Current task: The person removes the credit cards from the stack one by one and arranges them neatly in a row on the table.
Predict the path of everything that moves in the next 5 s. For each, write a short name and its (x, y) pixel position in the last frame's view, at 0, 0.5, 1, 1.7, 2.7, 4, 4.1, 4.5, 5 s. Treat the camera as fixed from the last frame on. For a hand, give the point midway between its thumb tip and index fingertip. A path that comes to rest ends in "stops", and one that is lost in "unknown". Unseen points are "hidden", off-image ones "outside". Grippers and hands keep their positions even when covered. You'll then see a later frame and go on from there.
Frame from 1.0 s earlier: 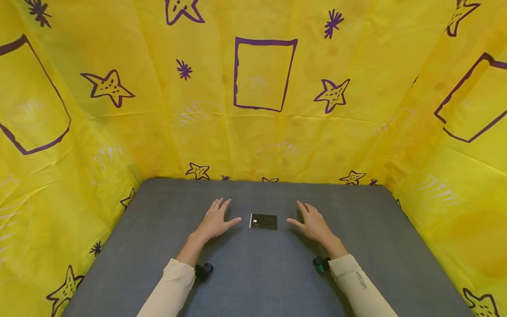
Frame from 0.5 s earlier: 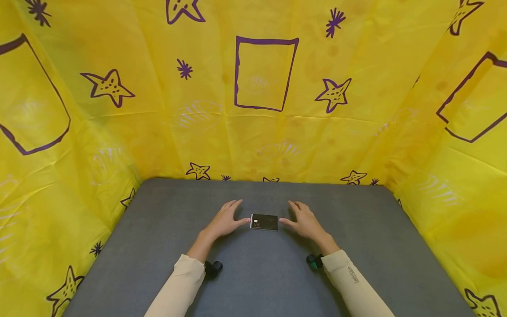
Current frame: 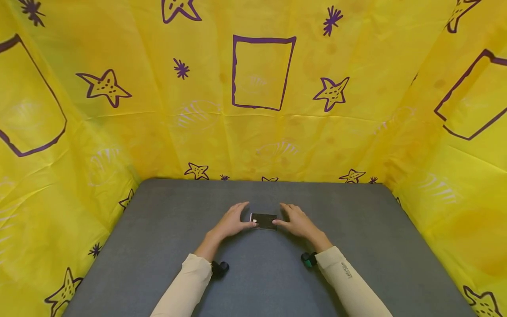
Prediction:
black credit card: (264, 221) (264, 221) (264, 219) (264, 220) (263, 219) (261, 220) (261, 220) (257, 221) (249, 222)
left hand: (249, 214) (253, 220) (255, 223) (255, 222) (254, 222) (252, 222) (252, 222) (247, 222) (238, 224)
right hand: (275, 214) (269, 219) (266, 222) (267, 224) (267, 224) (266, 223) (265, 223) (262, 223) (253, 225)

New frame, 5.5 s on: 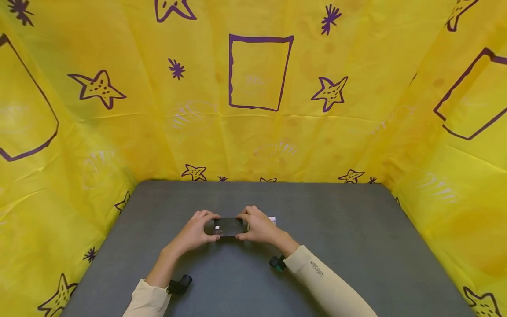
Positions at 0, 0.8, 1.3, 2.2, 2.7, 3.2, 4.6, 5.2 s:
black credit card: (229, 227) (203, 235) (189, 239) (178, 248) stops
left hand: (217, 230) (189, 239) (175, 243) (164, 253) (164, 254) (164, 254) (218, 216) (236, 218)
right hand: (233, 230) (207, 238) (193, 243) (182, 253) (181, 255) (182, 254) (238, 216) (255, 215)

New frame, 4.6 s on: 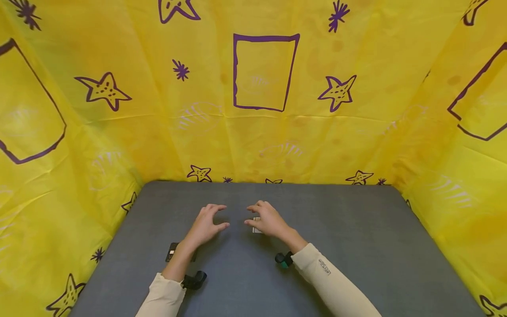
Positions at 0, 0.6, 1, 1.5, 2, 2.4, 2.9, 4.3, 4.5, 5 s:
left hand: (223, 217) (241, 220) (247, 222) (255, 223) (257, 225) stops
right hand: (243, 218) (260, 217) (265, 220) (271, 223) (272, 228) stops

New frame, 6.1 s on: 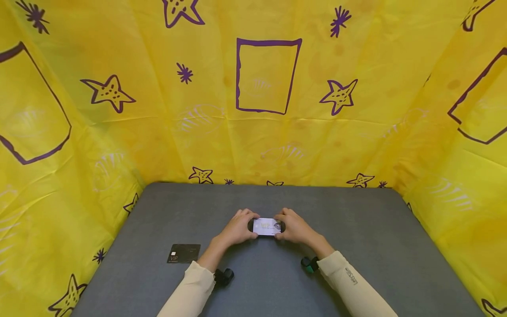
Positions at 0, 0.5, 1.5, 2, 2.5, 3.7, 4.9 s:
white credit card: (267, 226) (264, 227) (250, 230) (241, 231) (233, 237) (220, 244) (214, 251)
left hand: (256, 228) (252, 229) (238, 234) (229, 236) (220, 241) (206, 249) (200, 256)
right hand: (271, 230) (269, 231) (254, 233) (246, 234) (237, 240) (224, 249) (218, 258)

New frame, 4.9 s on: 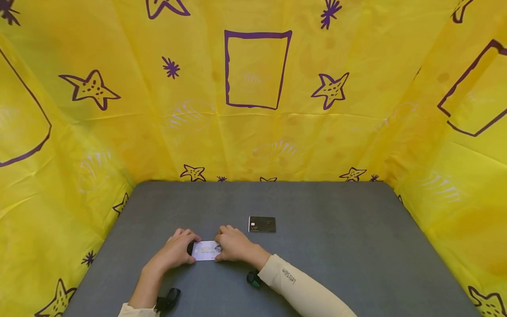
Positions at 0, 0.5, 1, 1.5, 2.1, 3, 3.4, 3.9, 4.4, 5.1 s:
left hand: (193, 255) (193, 256) (195, 254) (208, 232) (228, 223) (246, 223) (249, 224) stops
right hand: (212, 256) (211, 256) (211, 254) (225, 239) (244, 225) (259, 223) (262, 224) (264, 226) stops

